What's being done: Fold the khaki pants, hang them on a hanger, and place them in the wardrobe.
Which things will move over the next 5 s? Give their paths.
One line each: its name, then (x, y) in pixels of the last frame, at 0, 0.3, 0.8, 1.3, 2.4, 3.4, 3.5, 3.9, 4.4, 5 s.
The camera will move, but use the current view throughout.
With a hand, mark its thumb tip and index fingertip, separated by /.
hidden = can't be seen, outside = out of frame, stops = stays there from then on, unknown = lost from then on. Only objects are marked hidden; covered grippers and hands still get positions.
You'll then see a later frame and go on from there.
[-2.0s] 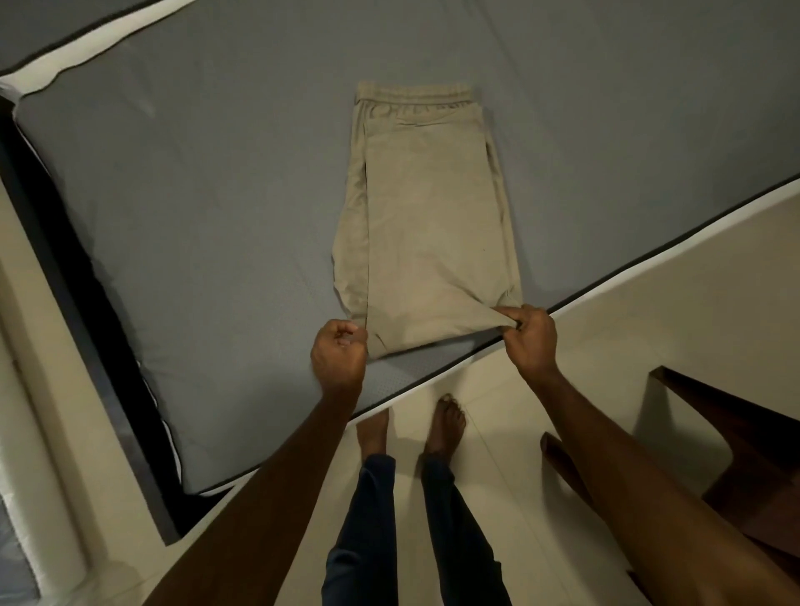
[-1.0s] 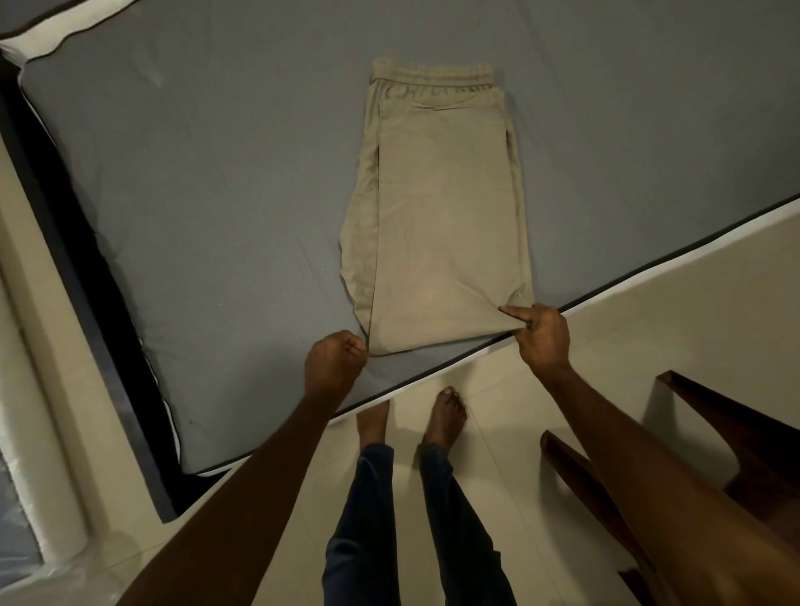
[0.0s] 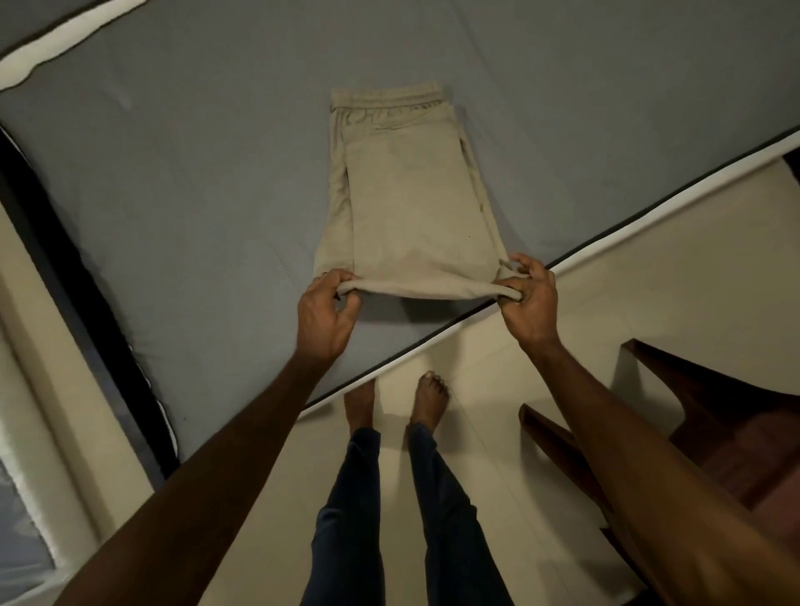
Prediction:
khaki pants: (410, 206) (452, 209) (749, 571) hidden hidden hidden hidden hidden hidden hidden
left hand: (353, 292)/(355, 287) (360, 232)/(370, 226) (647, 320)/(684, 310) unknown
right hand: (495, 297)/(489, 281) (555, 299)/(549, 276) outside unknown

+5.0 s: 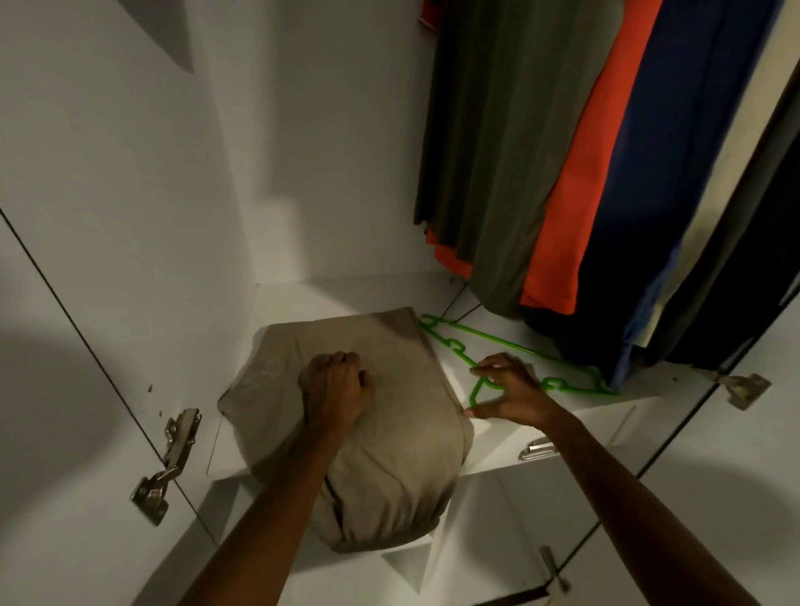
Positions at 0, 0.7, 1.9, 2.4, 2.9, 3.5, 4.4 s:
khaki pants: (375, 427) (375, 422) (368, 420) (369, 419) (358, 424) (369, 421) (362, 418)
green plastic hanger: (502, 359) (522, 394) (443, 306) (438, 304) (374, 325) (380, 305) (356, 338)
left hand: (361, 383)/(355, 379) (358, 384)/(353, 380) (336, 346)/(333, 344) (337, 344)/(332, 347) (296, 344)/(292, 340) (350, 324)/(346, 313) (372, 295)/(388, 290)
right hand: (464, 415)/(474, 372) (497, 437)/(487, 390) (427, 292)/(424, 294) (426, 297)/(426, 297) (344, 345)/(342, 331) (362, 344)/(349, 328) (338, 358)/(322, 344)

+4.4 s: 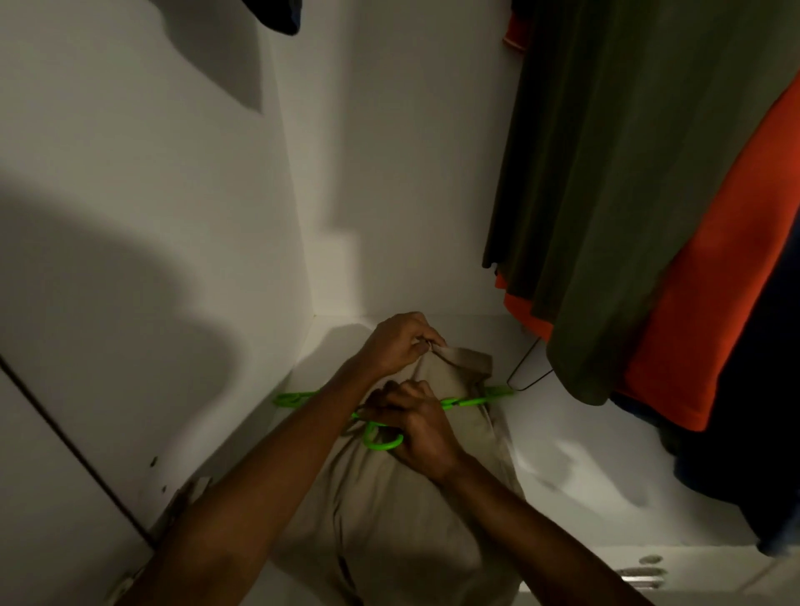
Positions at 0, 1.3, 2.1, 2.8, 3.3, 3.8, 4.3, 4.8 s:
khaki pants: (400, 494) (395, 495) (392, 508) (401, 505) (418, 511) (422, 521) (406, 535) (404, 554)
green plastic hanger: (398, 406) (404, 492) (394, 537) (399, 535) (416, 530) (421, 537) (413, 542) (414, 521)
left hand: (426, 347)/(444, 342) (368, 384)/(329, 362) (366, 436)/(299, 401) (290, 480)/(271, 483) (301, 465)/(288, 468) (283, 453)/(283, 447) (282, 544)/(266, 533) (355, 555)/(344, 543)
right hand: (378, 422)/(361, 405) (391, 528)/(394, 505) (397, 577)/(381, 530) (484, 473)/(487, 469) (524, 468)/(521, 468) (548, 487)/(536, 463) (418, 556)/(409, 534) (430, 524)/(412, 512)

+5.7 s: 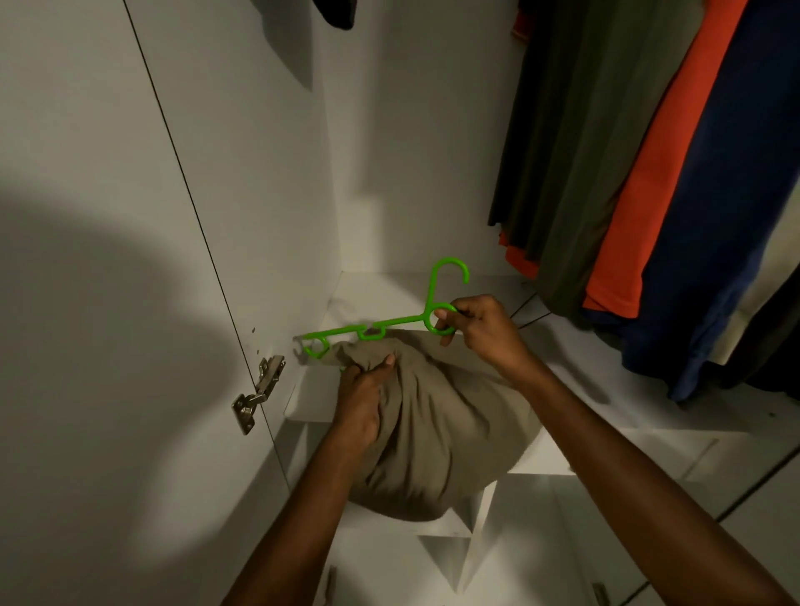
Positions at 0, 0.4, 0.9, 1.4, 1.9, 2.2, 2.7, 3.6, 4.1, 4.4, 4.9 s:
khaki pants: (438, 425) (445, 415) (446, 380) (459, 327) (478, 335) (465, 330) (458, 338) (468, 278) (443, 236) (412, 158) outside
green plastic hanger: (438, 325) (444, 284) (440, 221) (470, 141) (500, 130) (503, 127) (474, 115) (453, 35) outside outside outside
left hand: (392, 357)/(385, 352) (384, 334)/(371, 342) (357, 289)/(360, 315) (371, 227)/(364, 236) (375, 214)/(369, 215) (347, 184)/(331, 186) (438, 125)/(400, 161) (424, 71)/(398, 98) (408, 37)/(390, 52) outside outside
right hand: (438, 310)/(438, 328) (446, 261)/(444, 279) (437, 202)/(437, 224) (471, 116)/(471, 147) (497, 107)/(497, 144) (501, 106)/(501, 144) (478, 144)/(476, 144) (591, 161)/(573, 153) (553, 126)/(548, 128) (521, 44)/(518, 31) outside

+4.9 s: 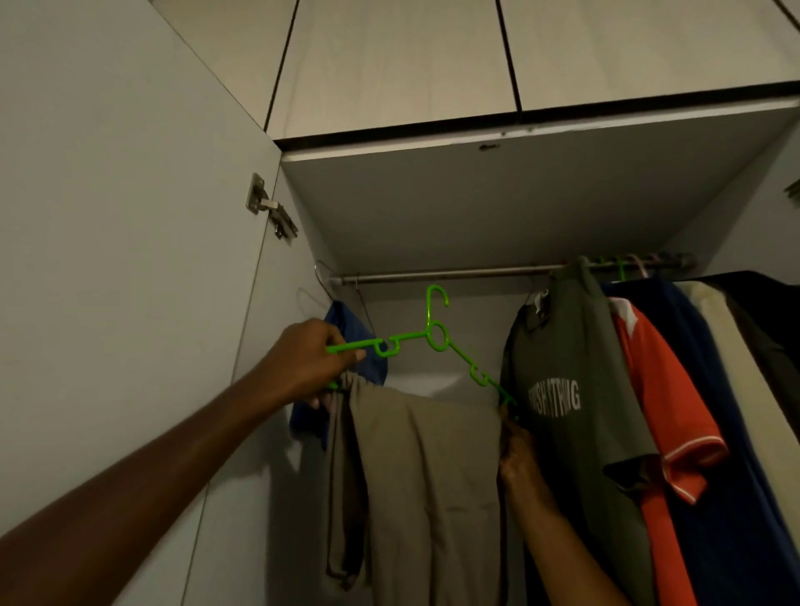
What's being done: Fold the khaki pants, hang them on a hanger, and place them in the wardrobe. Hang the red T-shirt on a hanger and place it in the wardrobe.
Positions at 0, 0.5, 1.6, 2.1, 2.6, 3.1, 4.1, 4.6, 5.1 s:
khaki pants: (422, 494) (414, 431) (360, 415) (366, 421) (380, 425) (370, 401) (365, 412) (365, 412) hidden
green plastic hanger: (436, 342) (433, 306) (382, 317) (391, 317) (384, 307) (364, 295) (364, 295) hidden hidden
left hand: (364, 351)/(342, 364) (370, 286)/(359, 304) (357, 283)/(343, 287) (361, 296)/(344, 319) (359, 316)/(352, 335) (315, 413)/(311, 416) unknown
right hand: (498, 415)/(484, 415) (464, 359)/(456, 366) (387, 368)/(386, 378) (398, 343)/(385, 358) (367, 361)/(381, 350) (374, 468)/(397, 428) unknown

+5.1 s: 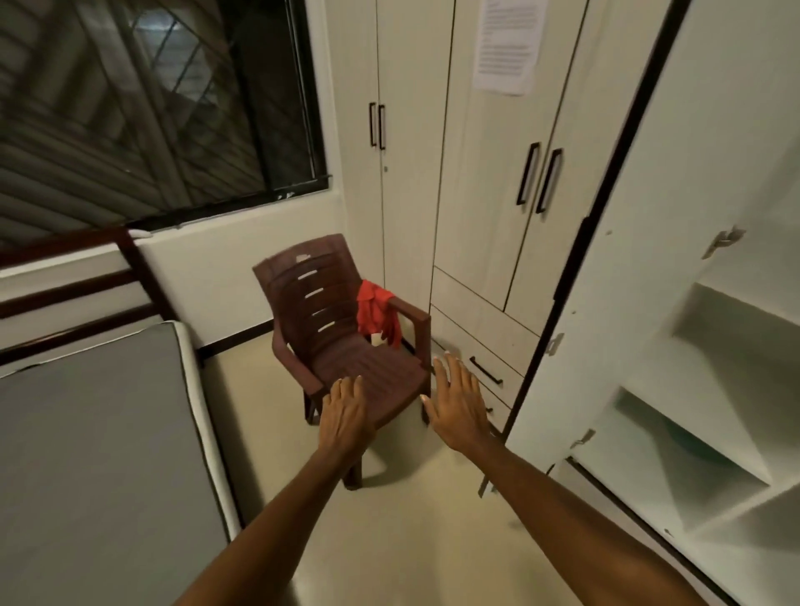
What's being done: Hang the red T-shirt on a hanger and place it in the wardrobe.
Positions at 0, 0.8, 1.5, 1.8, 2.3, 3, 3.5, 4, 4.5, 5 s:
red T-shirt: (376, 311) (376, 311) (376, 311) (376, 311) (379, 307) (390, 285) (386, 280) (414, 316) (479, 394) (568, 501)
left hand: (372, 416)/(359, 382) (350, 353)/(341, 333) (345, 304)/(338, 296) (365, 289)/(356, 286) (375, 288)/(367, 295) (380, 263)/(373, 263) (365, 242)/(367, 248) (416, 269)/(432, 268) (472, 354)/(495, 342) (564, 434)/(583, 428)
right hand: (423, 395)/(439, 359) (393, 325)/(406, 307) (376, 297)/(390, 291) (383, 294)/(392, 287) (388, 303)/(388, 293) (405, 268)/(397, 279) (396, 231)/(383, 242) (421, 278)/(427, 279) (512, 370)/(513, 365) (739, 529)/(734, 505)

